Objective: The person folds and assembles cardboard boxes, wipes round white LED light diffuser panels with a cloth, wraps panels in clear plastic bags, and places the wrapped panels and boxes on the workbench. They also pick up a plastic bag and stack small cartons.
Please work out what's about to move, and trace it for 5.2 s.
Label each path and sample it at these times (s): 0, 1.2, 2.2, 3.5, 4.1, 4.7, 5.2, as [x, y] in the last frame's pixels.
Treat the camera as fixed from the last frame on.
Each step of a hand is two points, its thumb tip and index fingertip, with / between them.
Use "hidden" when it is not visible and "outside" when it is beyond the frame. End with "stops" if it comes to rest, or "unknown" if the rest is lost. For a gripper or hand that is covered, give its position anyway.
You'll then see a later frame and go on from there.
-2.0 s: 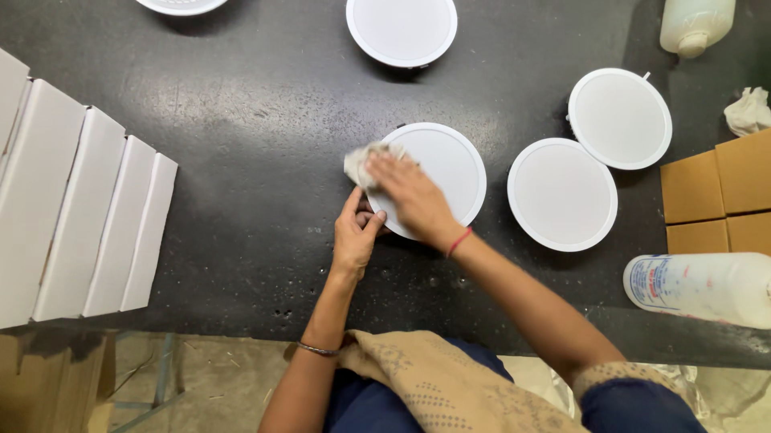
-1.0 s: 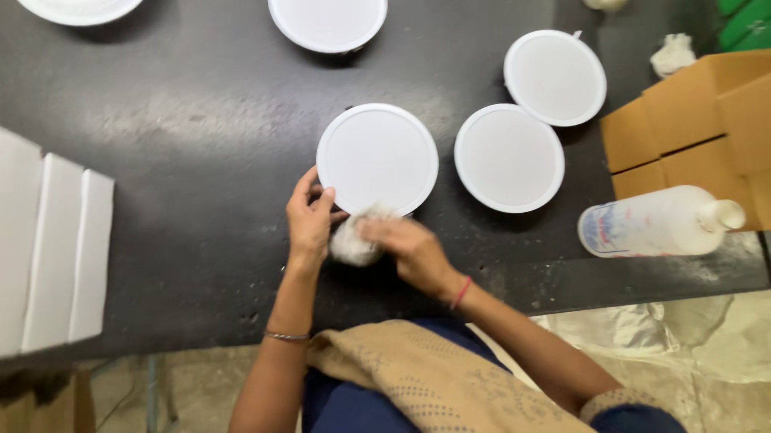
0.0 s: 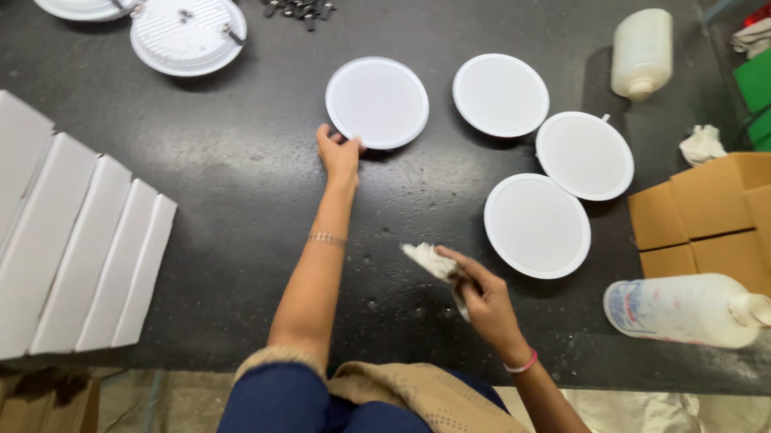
round white LED panel: [377, 102] [398, 196] [396, 191] [452, 163] [469, 181] stops
crumpled white wiping cloth: [434, 263] [401, 306] [439, 173] [513, 248] [512, 260] [490, 264] [490, 264]
plain translucent plastic bottle: [642, 53] [642, 53] [642, 53] [642, 53] [642, 53] [609, 16] [681, 40]
left hand: [361, 138]/[335, 116] [365, 228]/[346, 196] [357, 212]/[345, 185] [416, 182]/[402, 155] [419, 195]/[409, 171] [363, 191]/[359, 178] [361, 195]/[360, 189]
right hand: [461, 283]/[441, 252] [437, 324]/[405, 302] [452, 191]/[439, 177] [522, 256]/[514, 236] [521, 271]/[511, 247] [544, 54]/[578, 65] unknown

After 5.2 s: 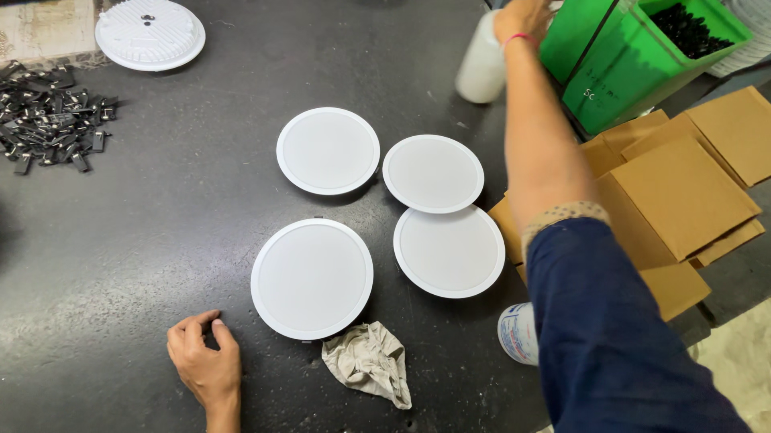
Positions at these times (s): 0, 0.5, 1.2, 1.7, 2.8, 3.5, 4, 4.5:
round white LED panel: [432, 173] [432, 173] [441, 143] [445, 150] stops
round white LED panel: outside outside outside outside [149, 269] [211, 191] stops
round white LED panel: hidden hidden hidden hidden [80, 286] [80, 286] [112, 303] [216, 363]
crumpled white wiping cloth: [367, 361] [367, 361] [367, 361] [367, 361] [367, 361] [361, 363] [388, 351] [156, 417]
plain translucent plastic bottle: [443, 80] [512, 81] [494, 93] stops
left hand: [219, 323]/[215, 316] [221, 321]/[217, 314] [238, 305]/[230, 296] outside [97, 328]/[87, 312] [104, 259]/[60, 239] [69, 352]/[40, 331] [176, 429]/[153, 392]

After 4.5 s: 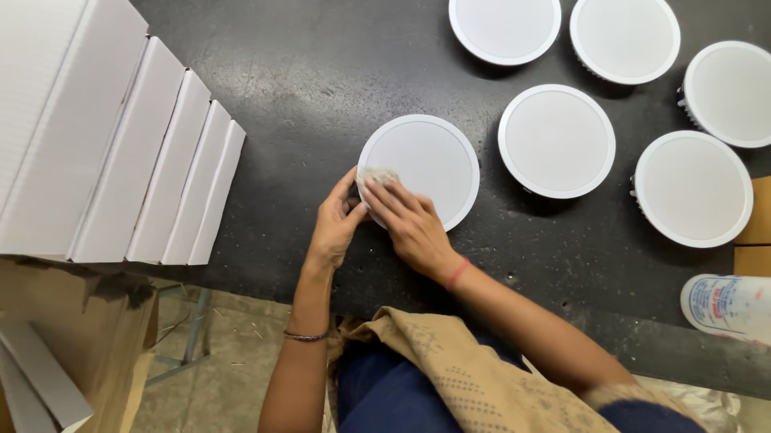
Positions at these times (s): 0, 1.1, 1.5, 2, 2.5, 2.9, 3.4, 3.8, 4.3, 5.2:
round white LED panel: [418, 173] [426, 188] [451, 218] [451, 218] [451, 218] [451, 218] [451, 218] [414, 193] [422, 136] [462, 153]
crumpled white wiping cloth: [378, 182] [406, 277] [488, 113] outside outside [450, 86] [517, 256] [512, 329] [567, 376] outside
left hand: [371, 203]/[361, 168] [374, 214]/[371, 173] [438, 69]/[427, 47] [471, 50]/[455, 6] [463, 57]/[450, 17] [460, 32]/[451, 17] [465, 78]/[457, 71] [369, 141]/[361, 142] [356, 138]/[349, 124] [421, 197]/[417, 171]
right hand: [390, 219]/[367, 190] [444, 293]/[410, 276] [510, 120]/[492, 94] [541, 25]/outside [528, 25]/outside [453, 97]/[436, 76] [540, 274]/[529, 243] [545, 352]/[531, 321] [492, 421]/[513, 403] [683, 417]/[659, 409]

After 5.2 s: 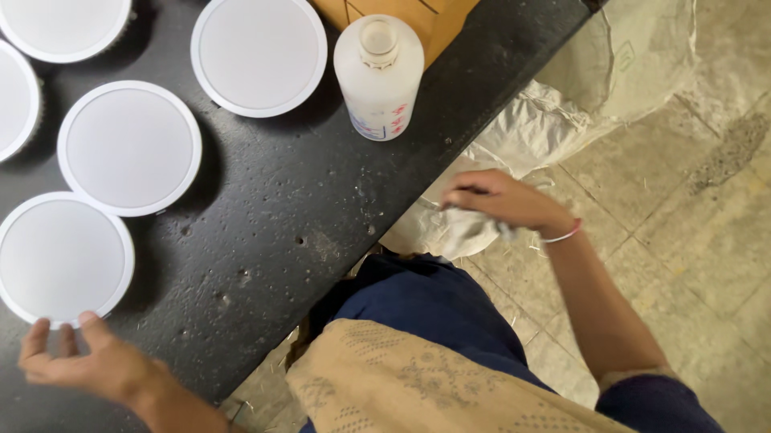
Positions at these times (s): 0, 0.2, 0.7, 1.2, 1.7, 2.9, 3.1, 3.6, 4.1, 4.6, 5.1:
crumpled white wiping cloth: [496, 223] [336, 163] [332, 152] stops
clear plastic bag: hidden hidden hidden hidden hidden [360, 253] outside outside [118, 364] [172, 349] [186, 348]
white woven sack: [443, 224] [443, 224] [443, 224] [444, 256] [472, 267] hidden hidden hidden hidden hidden hidden
left hand: [95, 318]/[40, 323] [127, 316]/[73, 315] [239, 282]/[239, 279] [420, 262]/[413, 242] [446, 305]/[443, 258] [254, 329]/[247, 348] outside outside outside [98, 414]/[101, 406] [102, 412]/[121, 394]
right hand: [451, 198]/[443, 206] [330, 179]/[330, 144] [455, 207]/[460, 199] [437, 280]/[449, 284] [420, 266]/[420, 247] [435, 183]/[440, 181] [304, 229]/[292, 236] outside/[69, 423] outside [143, 395]/[66, 358] [157, 404]/[67, 393]

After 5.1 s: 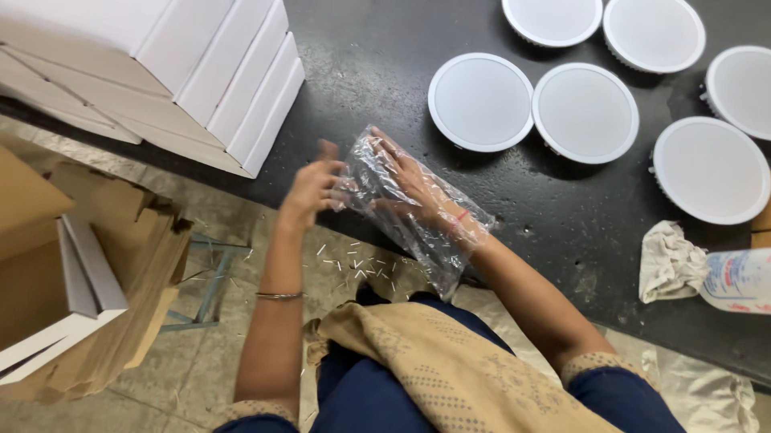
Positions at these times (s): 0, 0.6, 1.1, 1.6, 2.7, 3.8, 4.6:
round white LED panel: [481, 101] [481, 101] [481, 101] [480, 100] [468, 203] [472, 163] [497, 241]
clear plastic bag: [413, 207] [418, 190] [366, 165] [360, 161] [405, 140] [484, 182] [504, 226]
left hand: [331, 165]/[342, 171] [342, 163]/[333, 170] [287, 166]/[273, 157] [442, 191]/[422, 140] [469, 201]/[467, 170] [464, 189]/[480, 173] [473, 194]/[476, 182]
right hand: [375, 208]/[374, 143] [390, 176]/[394, 123] [417, 210]/[433, 161] [485, 142]/[475, 116] [505, 242]/[498, 225] [528, 246]/[506, 227] [510, 198]/[497, 179]

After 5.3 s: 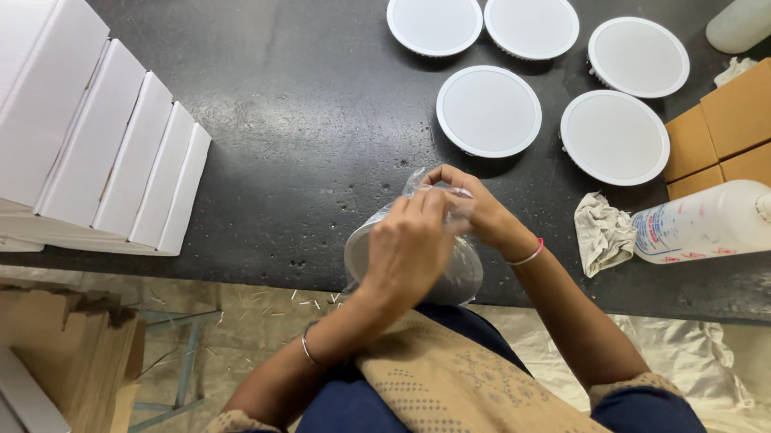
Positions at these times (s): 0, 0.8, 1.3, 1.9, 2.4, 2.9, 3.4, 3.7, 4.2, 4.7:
round white LED panel: [416, 256] [416, 259] [399, 235] [297, 109] [313, 133] hidden hidden hidden hidden hidden
clear plastic bag: [417, 243] [417, 250] [400, 233] [295, 106] [319, 135] hidden hidden hidden hidden hidden
left hand: [467, 218]/[443, 198] [394, 222]/[419, 210] [358, 194]/[343, 156] [291, 251]/[292, 236] [358, 246]/[365, 240] [485, 318]/[490, 311] [490, 326]/[494, 316] [479, 326]/[487, 314] [460, 323]/[469, 301] [517, 311]/[527, 267]
right hand: [435, 199]/[422, 188] [429, 197]/[428, 198] [429, 180]/[431, 171] [349, 145]/[352, 135] [534, 343]/[523, 351] [543, 376]/[543, 392] [526, 383]/[530, 385] [506, 409]/[517, 391] [504, 380]/[523, 371] [690, 388]/[702, 389]

